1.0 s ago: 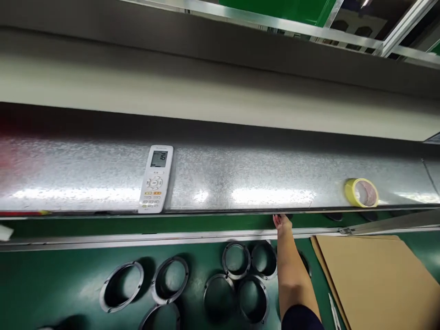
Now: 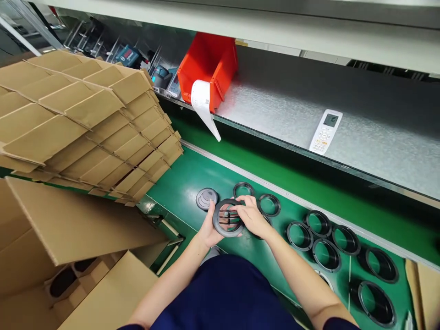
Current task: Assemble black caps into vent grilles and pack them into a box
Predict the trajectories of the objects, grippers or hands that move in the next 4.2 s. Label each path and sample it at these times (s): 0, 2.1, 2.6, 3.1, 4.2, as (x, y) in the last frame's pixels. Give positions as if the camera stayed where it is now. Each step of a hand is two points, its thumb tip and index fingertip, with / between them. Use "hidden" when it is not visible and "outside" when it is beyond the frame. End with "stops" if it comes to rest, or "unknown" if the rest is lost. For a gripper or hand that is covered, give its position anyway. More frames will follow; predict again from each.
round black cap: (228, 218) hidden hidden hidden (230, 195)
round black cap: hidden outside (434, 234) (325, 180) (234, 225)
right hand: (237, 206)/(229, 210) (420, 229)/(411, 230) (436, 239)/(432, 237) (305, 184)/(307, 190) (250, 223)/(236, 212)

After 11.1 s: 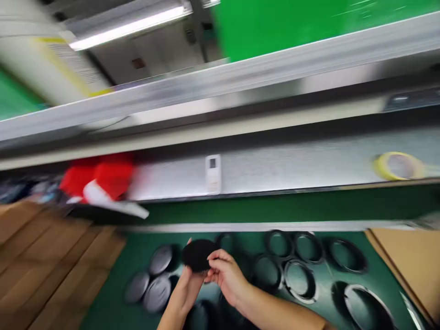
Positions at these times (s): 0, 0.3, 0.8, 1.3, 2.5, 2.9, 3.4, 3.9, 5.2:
round black cap: (157, 294) (157, 294) (157, 294) (157, 294) (157, 294) (157, 294) outside outside outside
round black cap: (201, 255) outside outside outside outside outside hidden outside outside
right hand: (210, 265)/(211, 262) outside (141, 323)/outside outside (186, 329)/(189, 305) (188, 298)/(190, 296) unknown

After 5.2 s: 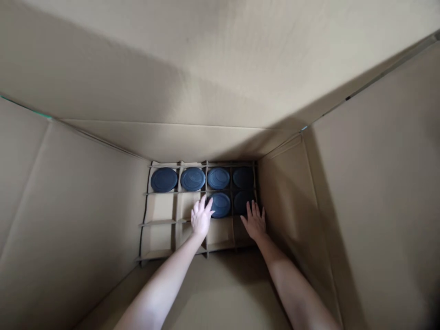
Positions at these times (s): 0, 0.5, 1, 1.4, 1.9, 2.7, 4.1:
round black cap: outside outside outside outside outside (171, 208) hidden
round black cap: outside outside outside outside (329, 264) (192, 207) hidden
right hand: (243, 217)/(248, 204) (222, 268)/(224, 255) outside outside unknown

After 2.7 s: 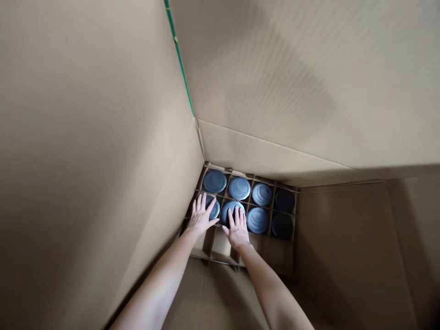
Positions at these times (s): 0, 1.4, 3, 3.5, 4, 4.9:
right hand: (224, 225)/(230, 209) outside unknown

